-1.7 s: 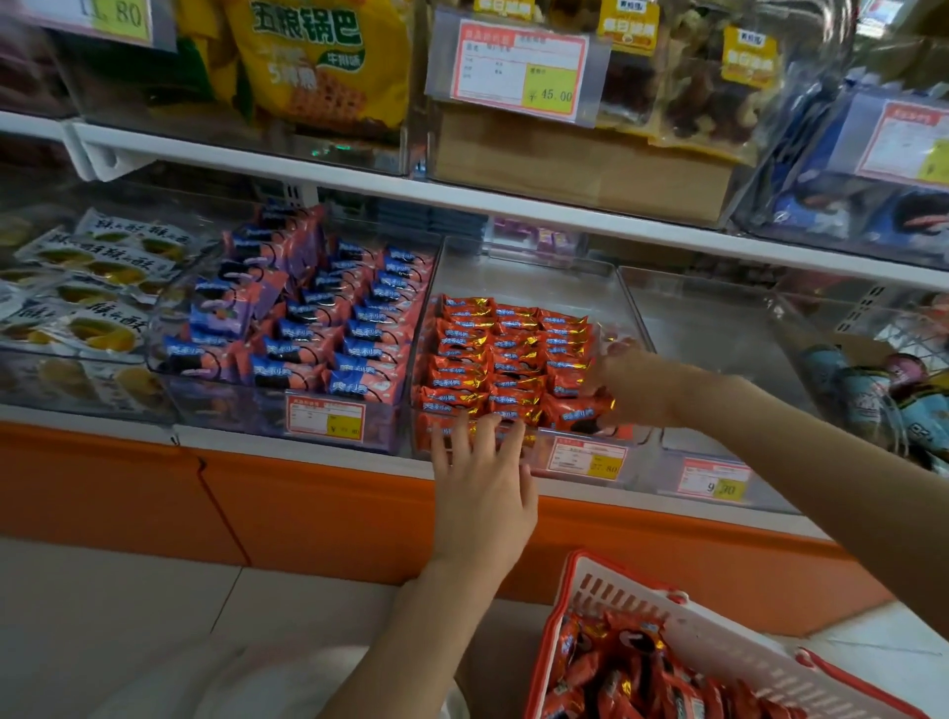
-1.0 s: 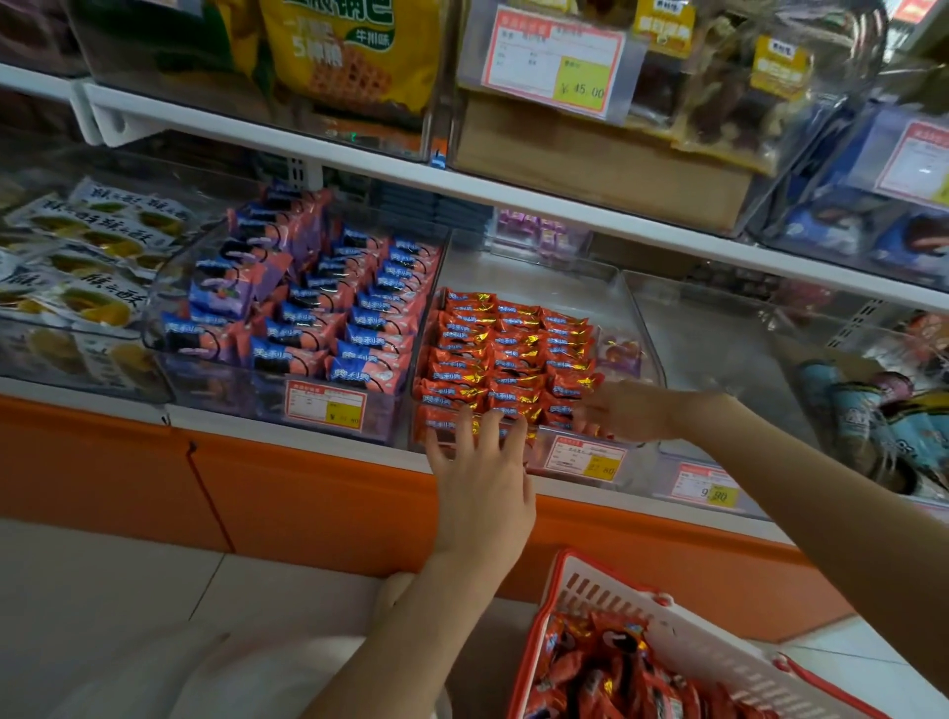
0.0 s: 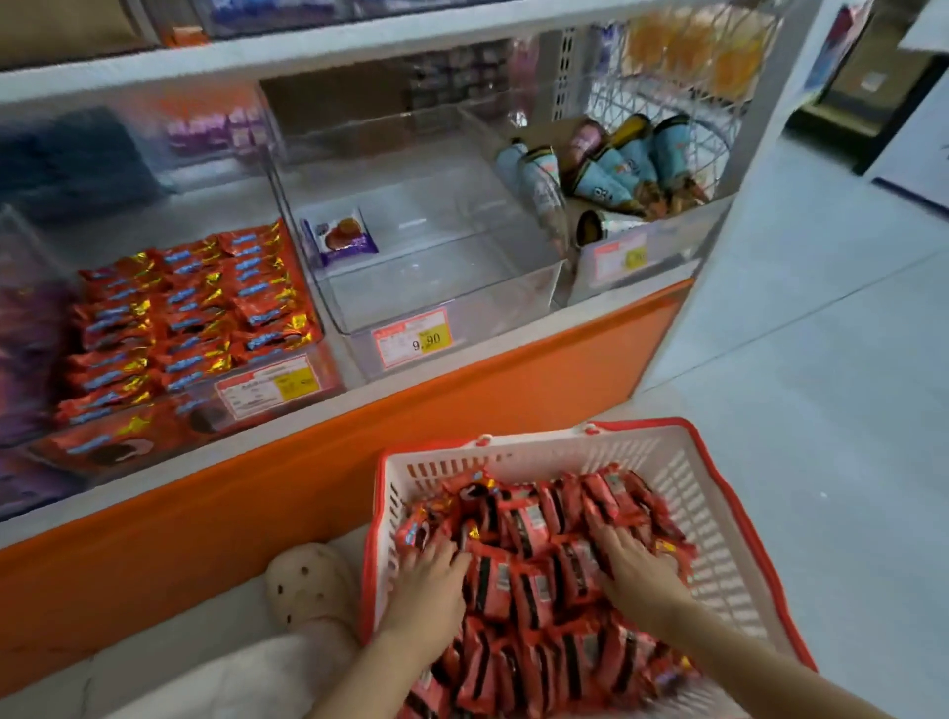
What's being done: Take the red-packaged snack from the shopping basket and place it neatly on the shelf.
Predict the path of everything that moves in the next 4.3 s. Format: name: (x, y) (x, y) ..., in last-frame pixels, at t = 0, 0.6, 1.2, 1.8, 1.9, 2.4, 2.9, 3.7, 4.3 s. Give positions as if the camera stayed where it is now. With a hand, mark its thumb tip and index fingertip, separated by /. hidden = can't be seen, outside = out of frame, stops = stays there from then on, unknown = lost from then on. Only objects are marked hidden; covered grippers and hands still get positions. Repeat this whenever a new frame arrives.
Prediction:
red Oreo snack packet: hidden hidden (484, 544) (371, 572) (350, 571) (100, 523) outside outside outside
red Oreo snack packet: hidden (567, 564) (533, 527) (390, 487) (373, 482) (189, 465) (94, 319) (93, 246) (16, 260)
left hand: (456, 574)/(472, 532) (478, 623)/(485, 553) (469, 552)/(482, 520) (407, 572)/(361, 518) (380, 571)/(321, 506) (122, 544)/(47, 525) outside outside outside
right hand: (588, 554)/(591, 503) (574, 580)/(575, 551) (536, 544)/(536, 522) (398, 525)/(397, 491) (371, 523)/(378, 486) (178, 491)/(207, 438) (62, 327)/(97, 288) (93, 253)/(84, 228) (25, 272)/outside

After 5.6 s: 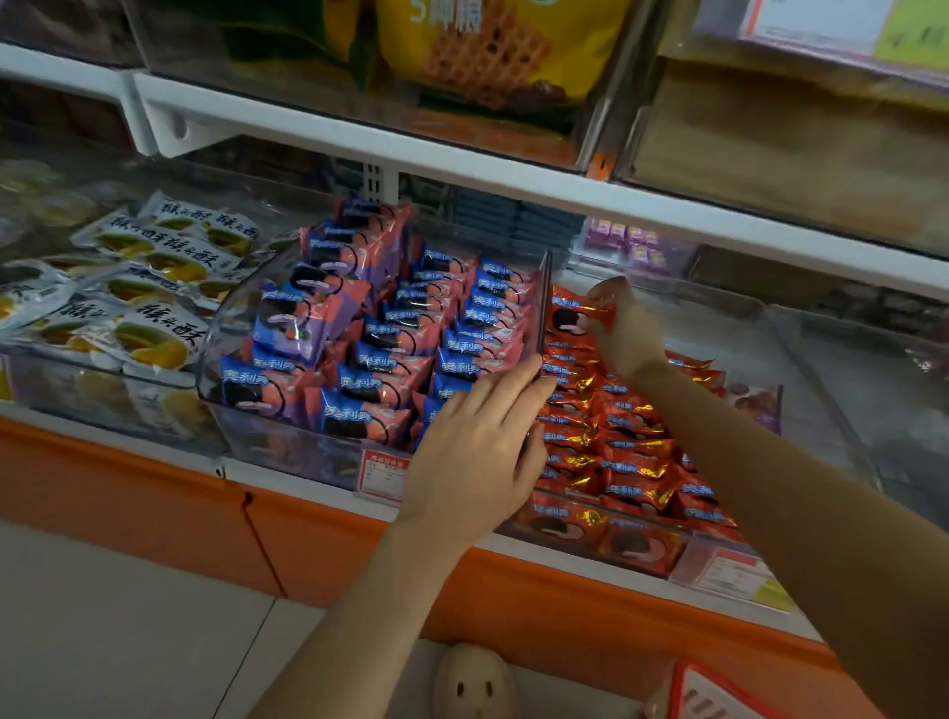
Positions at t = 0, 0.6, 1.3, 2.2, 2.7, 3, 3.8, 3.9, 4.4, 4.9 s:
red Oreo snack packet: hidden hidden hidden outside outside outside outside outside outside (712, 679)
left hand: (538, 421)/(544, 376) (537, 420)/(546, 377) (576, 549)/(624, 487) outside outside outside outside outside outside outside/(639, 632)
right hand: (582, 314)/(592, 296) (586, 336)/(565, 313) (776, 543)/(730, 512) outside outside outside outside outside outside outside/(652, 674)

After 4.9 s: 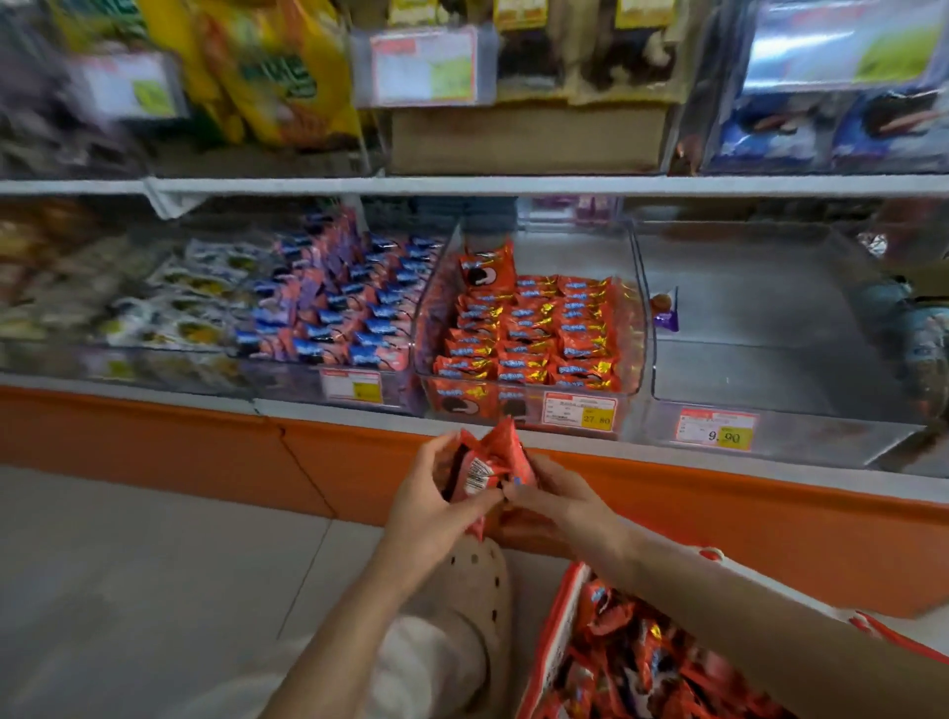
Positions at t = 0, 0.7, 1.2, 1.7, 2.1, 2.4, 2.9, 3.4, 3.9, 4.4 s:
red Oreo snack packet: (509, 452) (432, 413) (488, 307) (485, 280) (484, 280) (472, 277) stops
red Oreo snack packet: (474, 477) (306, 416) (336, 324) (349, 305) (354, 313) (372, 356) (425, 351) (450, 313) (495, 284) (482, 291)
left hand: (506, 490)/(471, 436) (335, 424)/(296, 363) (343, 320)/(331, 298) (353, 299)/(344, 283) (364, 326)/(337, 300) (375, 359)/(360, 332) (404, 350)/(409, 310) (418, 324)/(421, 298) (434, 385)/(439, 376) (435, 389)/(437, 379)
right hand: (501, 483)/(491, 464) (445, 432)/(442, 406) (468, 298)/(490, 302) (496, 278)/(487, 259) (495, 285)/(496, 255) (396, 301)/(389, 312) (417, 355)/(407, 321) (449, 321)/(453, 297) (497, 290)/(523, 268) (485, 288)/(506, 269)

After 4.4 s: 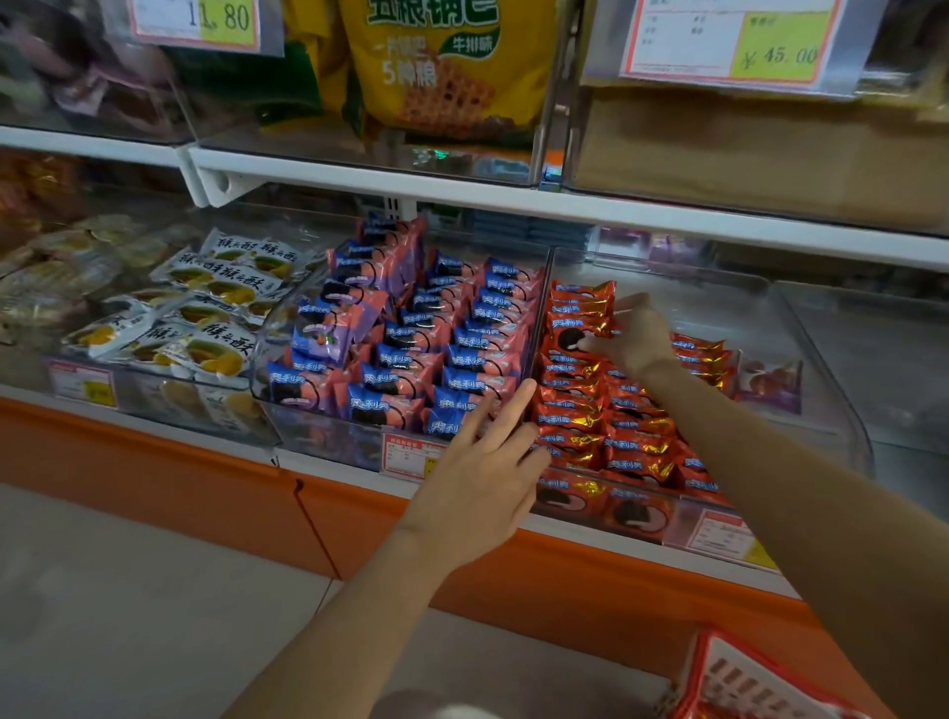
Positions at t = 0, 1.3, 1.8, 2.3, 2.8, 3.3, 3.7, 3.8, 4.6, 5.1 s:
red Oreo snack packet: hidden hidden hidden outside outside outside outside outside (656, 397) (576, 358)
red Oreo snack packet: hidden hidden hidden hidden outside outside outside outside (520, 348) (497, 281)
left hand: (536, 477)/(533, 460) (609, 564)/(654, 532) outside outside outside outside (836, 701)/outside (796, 640)/(785, 675) (517, 366)/(500, 326) (500, 284)/(480, 276)
right hand: (582, 339)/(606, 316) (863, 637)/(827, 595) outside outside outside outside outside outside (640, 380)/(647, 381) (590, 367)/(577, 332)

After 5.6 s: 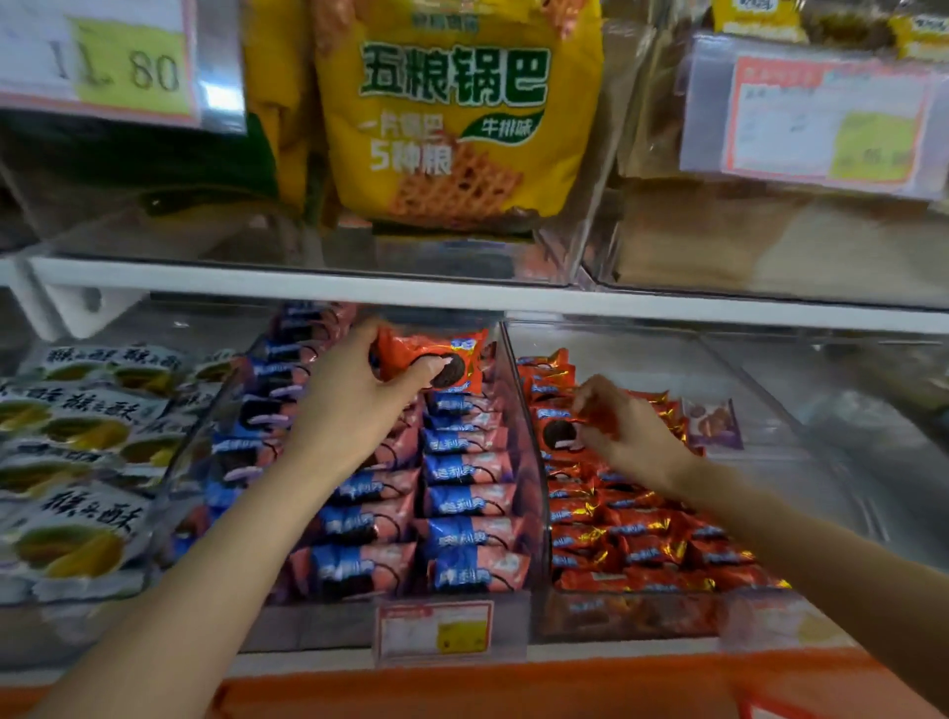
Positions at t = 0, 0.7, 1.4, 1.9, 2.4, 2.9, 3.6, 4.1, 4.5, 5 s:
red Oreo snack packet: (432, 359) (451, 410) (662, 533) (566, 450) (549, 452) (564, 453) stops
left hand: (438, 357)/(411, 349) (453, 411)/(429, 413) (628, 583)/(586, 578) (546, 550)/(542, 518) (552, 536)/(537, 505) outside outside outside outside outside
right hand: (575, 429)/(571, 414) (595, 406)/(584, 388) (665, 536)/(637, 515) (560, 458)/(559, 426) (572, 448)/(559, 413) outside outside outside outside outside

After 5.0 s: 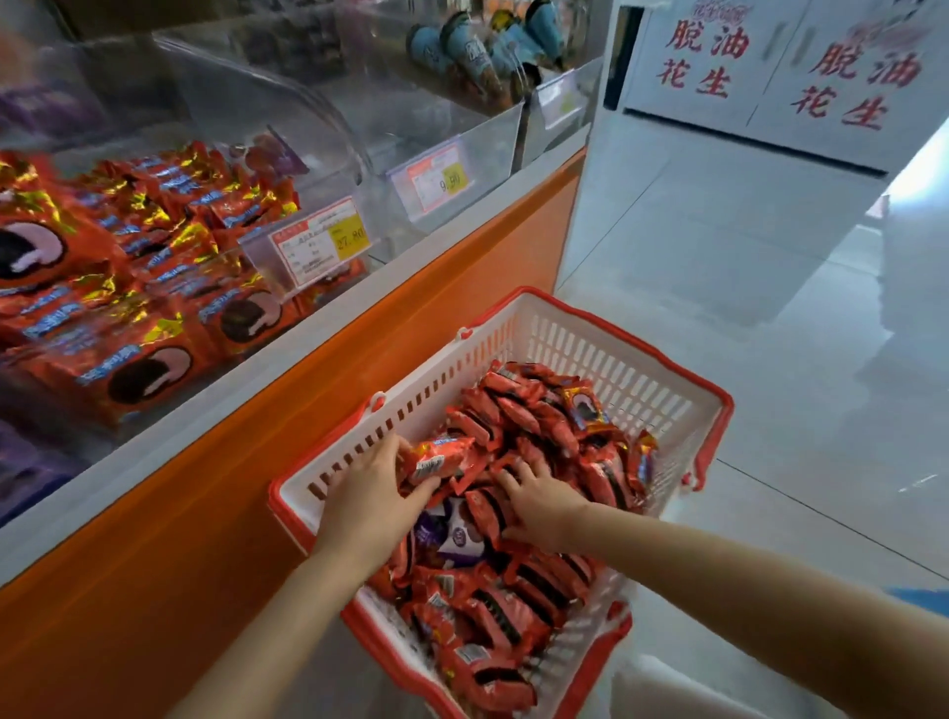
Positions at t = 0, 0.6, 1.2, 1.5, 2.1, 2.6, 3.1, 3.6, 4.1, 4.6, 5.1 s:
red Oreo snack packet: (439, 458) (398, 464) (330, 434) (225, 393) outside outside outside outside (25, 145) (57, 294) (54, 289)
red Oreo snack packet: hidden (484, 472) (382, 416) (318, 395) (202, 246) outside (9, 242) outside outside hidden hidden
left hand: (443, 470)/(418, 454) (404, 477)/(385, 458) (347, 450)/(327, 427) (252, 403)/(220, 378) outside outside outside outside outside outside outside
right hand: (502, 528)/(500, 455) (484, 482)/(472, 439) (387, 406)/(368, 385) (299, 407)/(327, 358) (219, 280)/(217, 276) (4, 225)/(12, 165) (18, 268)/(72, 194) outside (1, 169)/outside (30, 291)/outside (35, 281)/(25, 243)

